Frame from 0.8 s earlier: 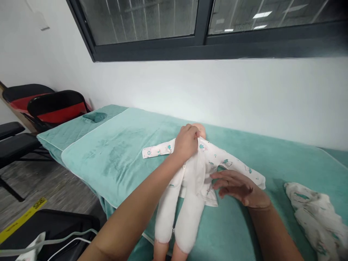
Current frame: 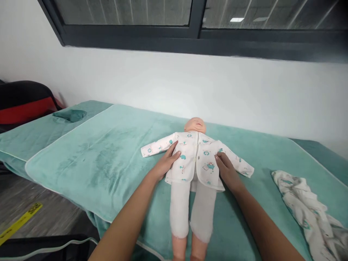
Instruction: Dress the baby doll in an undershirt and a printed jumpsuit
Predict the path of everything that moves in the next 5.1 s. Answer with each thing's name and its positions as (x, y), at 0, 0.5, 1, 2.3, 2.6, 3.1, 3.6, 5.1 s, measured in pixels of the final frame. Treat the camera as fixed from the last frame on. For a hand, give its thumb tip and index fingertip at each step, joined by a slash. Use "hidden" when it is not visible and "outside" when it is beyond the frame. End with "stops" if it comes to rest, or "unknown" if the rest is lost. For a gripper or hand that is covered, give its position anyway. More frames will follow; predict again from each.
baby doll: (194, 173) (195, 159) (202, 162) stops
printed white baby shirt: (196, 158) (194, 144) (195, 148) (220, 162) stops
printed white baby pants: (307, 212) (307, 212) (307, 212) (300, 212) (225, 200) (201, 224) (221, 243) outside
left hand: (181, 151)/(179, 142) (182, 142)/(181, 136) (174, 152)/(172, 149) (174, 163)/(171, 175) (189, 184)/(192, 188) (185, 182)/(181, 170) (200, 145)/(194, 138) unknown
right hand: (214, 156)/(214, 160) (214, 152)/(213, 144) (220, 163)/(221, 158) (293, 211)/(293, 196) (215, 216)/(210, 184) (212, 207)/(206, 188) (222, 171)/(228, 170) (232, 201)/(212, 188)

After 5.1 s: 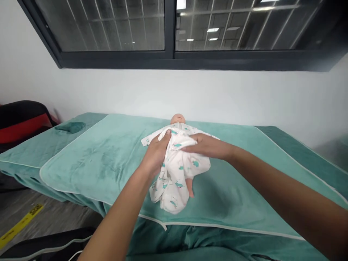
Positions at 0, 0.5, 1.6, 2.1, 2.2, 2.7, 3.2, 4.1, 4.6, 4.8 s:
printed white baby pants: (175, 168) (172, 168) (185, 164) (188, 202) (188, 206) (183, 190) (186, 183) (184, 168) (181, 170) (180, 167)
right hand: (184, 152)/(179, 152) (178, 151)/(173, 150) (192, 136)/(181, 138) (198, 190)/(192, 188) (198, 192)/(192, 189) (199, 178)/(199, 178) (199, 164)/(196, 160) unknown

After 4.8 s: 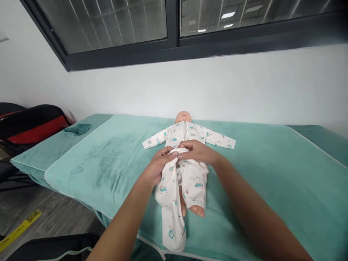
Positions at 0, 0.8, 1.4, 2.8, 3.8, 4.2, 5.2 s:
printed white baby pants: (181, 187) (179, 188) (183, 182) (185, 204) (183, 198) (177, 196) (177, 194)
left hand: (179, 154)/(177, 155) (181, 164)/(180, 165) (182, 160)/(182, 160) (169, 209)/(169, 215) (160, 179)/(164, 184) (165, 156)/(163, 166) (162, 183)/(160, 196)
right hand: (178, 158)/(184, 158) (180, 164)/(180, 164) (182, 159)/(178, 157) (187, 180)/(183, 183) (180, 190)/(182, 180) (177, 186)/(176, 180) (178, 183)/(183, 179)

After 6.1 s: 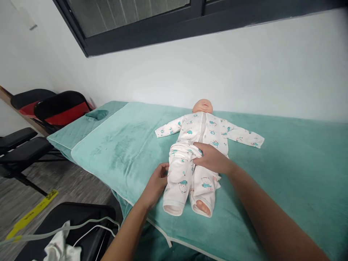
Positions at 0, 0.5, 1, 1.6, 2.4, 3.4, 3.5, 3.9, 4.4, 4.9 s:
printed white baby shirt: (203, 130) (203, 130) (203, 130) (203, 130) (203, 130) (221, 133) (204, 123) stops
printed white baby pants: (190, 178) (190, 178) (192, 180) (193, 178) (193, 179) (193, 179) (193, 179) (193, 181) (195, 186) (196, 187)
left hand: (177, 174)/(175, 167) (178, 163)/(176, 160) (176, 173)/(176, 184) (174, 161)/(175, 169) (176, 141)/(177, 141) (160, 139)/(160, 141) (165, 142)/(164, 142) (178, 153)/(179, 153) (178, 164)/(182, 163) (175, 173)/(172, 170)
right hand: (195, 160)/(190, 154) (196, 160)/(195, 158) (190, 169)/(186, 155) (191, 164)/(189, 162) (206, 142)/(207, 145) (259, 133)/(260, 129) unknown

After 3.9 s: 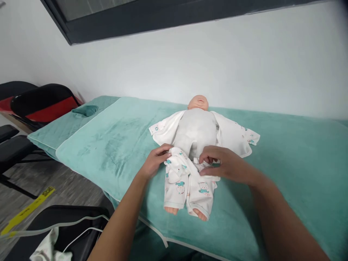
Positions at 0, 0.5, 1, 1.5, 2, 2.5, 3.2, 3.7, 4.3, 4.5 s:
printed white baby pants: (188, 181) (191, 187) (191, 187) (190, 184) (193, 166) (193, 169) (192, 167) (194, 170) (192, 173) (192, 173)
left hand: (172, 153)/(174, 153) (172, 165)/(177, 163) (170, 175)/(166, 172) (170, 155)/(167, 156) (176, 127)/(173, 127) (178, 135)/(179, 138) (177, 139)/(174, 137) (180, 135)/(177, 133) (176, 132)/(176, 131) (175, 133)/(176, 131)
right hand: (201, 171)/(203, 166) (210, 175)/(212, 171) (211, 177)/(215, 174) (210, 176)/(212, 176) (213, 130)/(217, 134) (214, 138)/(214, 140) (213, 141)/(219, 141) (213, 139)/(216, 131) (214, 139)/(216, 133) (216, 136)/(216, 134)

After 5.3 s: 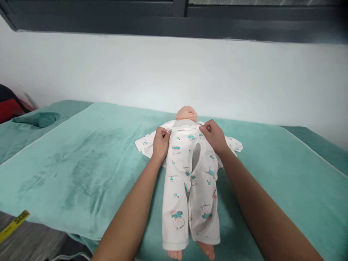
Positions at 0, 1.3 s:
printed white baby pants: (191, 183) (198, 186)
left hand: (170, 132)/(167, 135) (181, 149)/(183, 146)
right hand: (200, 128)/(204, 131) (206, 147)/(203, 142)

